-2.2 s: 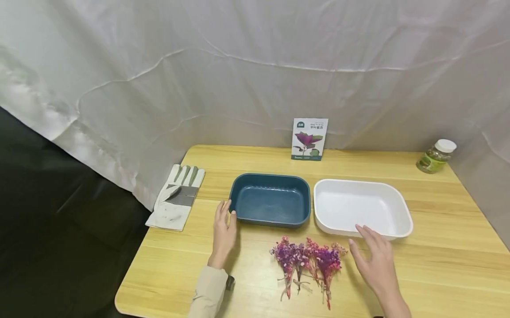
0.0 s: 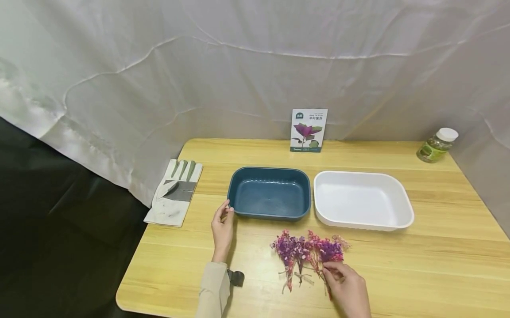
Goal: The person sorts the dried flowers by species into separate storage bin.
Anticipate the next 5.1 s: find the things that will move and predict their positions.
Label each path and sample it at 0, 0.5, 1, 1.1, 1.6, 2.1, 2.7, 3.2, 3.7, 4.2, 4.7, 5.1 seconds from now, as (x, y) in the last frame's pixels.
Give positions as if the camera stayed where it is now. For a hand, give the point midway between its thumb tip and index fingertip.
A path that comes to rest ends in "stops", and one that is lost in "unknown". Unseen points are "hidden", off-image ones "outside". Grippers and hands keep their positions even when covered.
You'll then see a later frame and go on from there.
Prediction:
purple dried flower sprig: (331, 254) (332, 254) (333, 252) (333, 252) (333, 248) (320, 226) (303, 205) (293, 192) (286, 193) (281, 201) stops
right hand: (324, 268) (325, 270) (328, 270) (328, 270) (327, 267) (318, 243) (303, 219) (294, 205) (293, 200) (293, 200) (297, 208) (301, 219)

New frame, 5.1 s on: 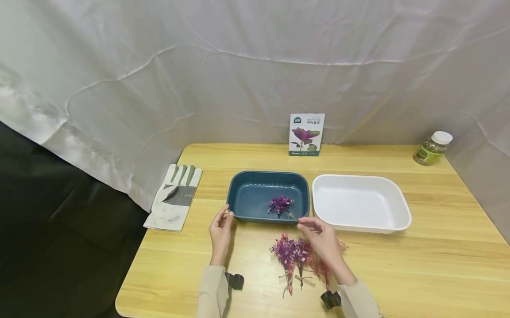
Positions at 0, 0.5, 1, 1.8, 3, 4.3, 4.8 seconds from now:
right hand: (300, 223) (301, 246) (302, 267) (302, 279) (300, 274) stops

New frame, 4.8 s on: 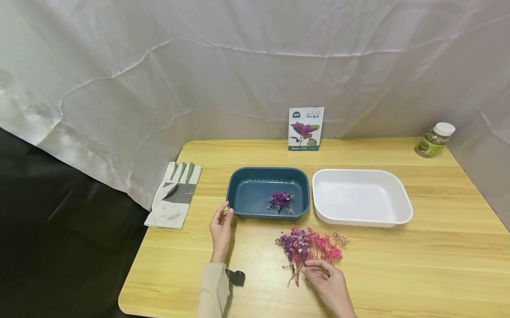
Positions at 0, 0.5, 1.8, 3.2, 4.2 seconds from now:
purple and white dried flower sprig: (302, 244) (303, 242) (305, 239) (297, 191) (303, 192)
right hand: (304, 266) (303, 266) (307, 262) (296, 210) (302, 213)

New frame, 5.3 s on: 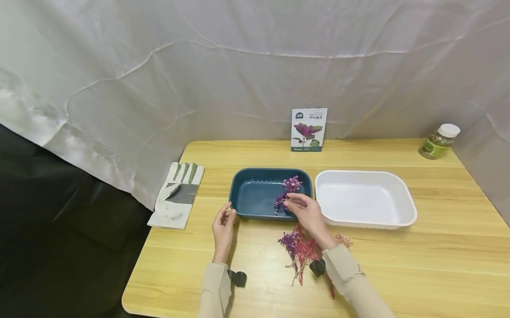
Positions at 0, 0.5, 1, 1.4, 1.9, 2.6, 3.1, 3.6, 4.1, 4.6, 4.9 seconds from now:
purple and white dried flower sprig: (292, 186) (281, 192) (263, 194) stops
purple dried flower sprig: (289, 244) (289, 244) (289, 244) (289, 244) (289, 244) (289, 244) (291, 244) (290, 245) (289, 243) (290, 236) (287, 224)
right hand: (288, 199) (289, 199) (295, 206) (299, 224) (299, 250) (295, 263) (294, 264) (290, 264) (288, 262) (290, 254) (287, 241)

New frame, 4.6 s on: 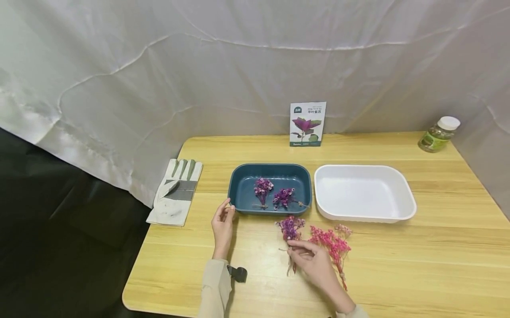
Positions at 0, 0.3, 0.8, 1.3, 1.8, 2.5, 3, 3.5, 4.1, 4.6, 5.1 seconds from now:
purple dried flower sprig: (289, 231) (286, 219) (282, 199) (279, 188) (269, 191) (274, 193) stops
left hand: (233, 202) (233, 202) (233, 203) (233, 203) (233, 202) (233, 203) (233, 203) (233, 204) (235, 207) (260, 224) (289, 246)
right hand: (289, 249) (287, 236) (281, 214) (277, 201) (275, 197) (288, 197) (326, 200) (371, 204) (413, 209) stops

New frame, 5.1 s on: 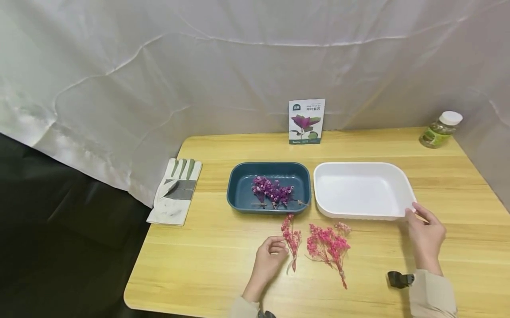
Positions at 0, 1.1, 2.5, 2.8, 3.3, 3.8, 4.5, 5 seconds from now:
pink dried flower sprig: (292, 239) (291, 237) (307, 239) (317, 227) (329, 203) (333, 188) (332, 187) (333, 192)
left hand: (288, 245) (294, 254) (300, 256) (311, 243) (325, 220) (332, 204) (336, 196) (335, 199)

